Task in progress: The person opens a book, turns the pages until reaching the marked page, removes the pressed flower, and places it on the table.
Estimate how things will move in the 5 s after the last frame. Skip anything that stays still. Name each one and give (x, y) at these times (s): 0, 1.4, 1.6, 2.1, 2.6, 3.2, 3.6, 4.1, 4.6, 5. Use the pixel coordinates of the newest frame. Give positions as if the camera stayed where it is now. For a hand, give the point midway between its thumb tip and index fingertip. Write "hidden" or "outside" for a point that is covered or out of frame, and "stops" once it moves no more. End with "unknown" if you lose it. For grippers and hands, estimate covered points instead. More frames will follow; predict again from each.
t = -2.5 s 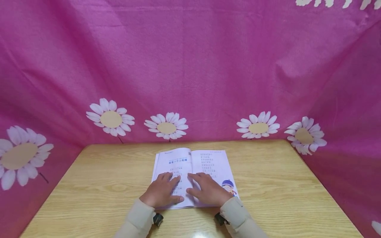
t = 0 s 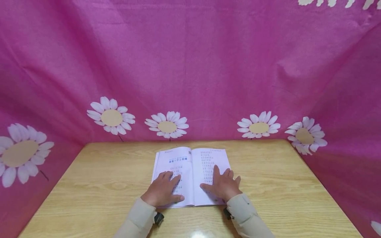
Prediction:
right hand: (211, 172) (210, 173) (210, 172) (210, 171) (208, 168) (204, 163) (203, 160) (204, 159) (205, 159) (205, 155)

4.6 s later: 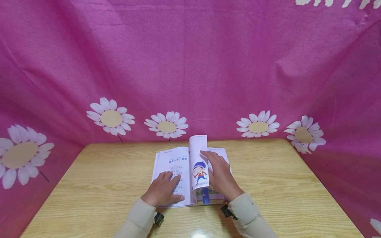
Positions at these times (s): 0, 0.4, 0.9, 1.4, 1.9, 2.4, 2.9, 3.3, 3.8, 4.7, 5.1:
left hand: (185, 184) (185, 184) (185, 184) (185, 181) (180, 168) (168, 157) (164, 153) (169, 155) (179, 168) (179, 179) (179, 181)
right hand: (205, 158) (205, 155) (200, 165) (194, 179) (192, 177) (191, 179) stops

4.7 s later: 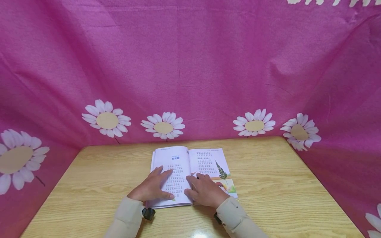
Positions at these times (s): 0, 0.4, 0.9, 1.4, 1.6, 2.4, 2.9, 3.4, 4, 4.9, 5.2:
pressed green fern leaf: (221, 171) (221, 171) (221, 171) (221, 171) (221, 171) (221, 171) (220, 170) (221, 171) (219, 171) (246, 168) (256, 170)
right hand: (189, 181) (189, 180) (189, 180) (189, 179) (192, 176) (227, 173) (227, 180) (226, 178) (228, 178) (254, 176) (261, 177)

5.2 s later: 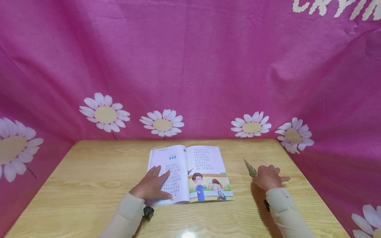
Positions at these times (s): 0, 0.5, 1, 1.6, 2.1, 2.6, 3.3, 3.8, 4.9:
yellow-covered children's book: (188, 173) (188, 173) (188, 173) (188, 173) (188, 173) (188, 173) (190, 173) (193, 170) (198, 171)
right hand: (256, 177) (259, 179) (258, 180) (257, 181) (233, 185) (228, 188) stops

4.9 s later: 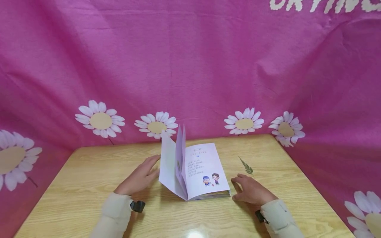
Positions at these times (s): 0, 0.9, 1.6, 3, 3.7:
yellow-covered children's book: (192, 169) (203, 170) (204, 169) (204, 172) (201, 173)
left hand: (168, 160) (196, 168) (204, 179) (208, 187) (205, 188)

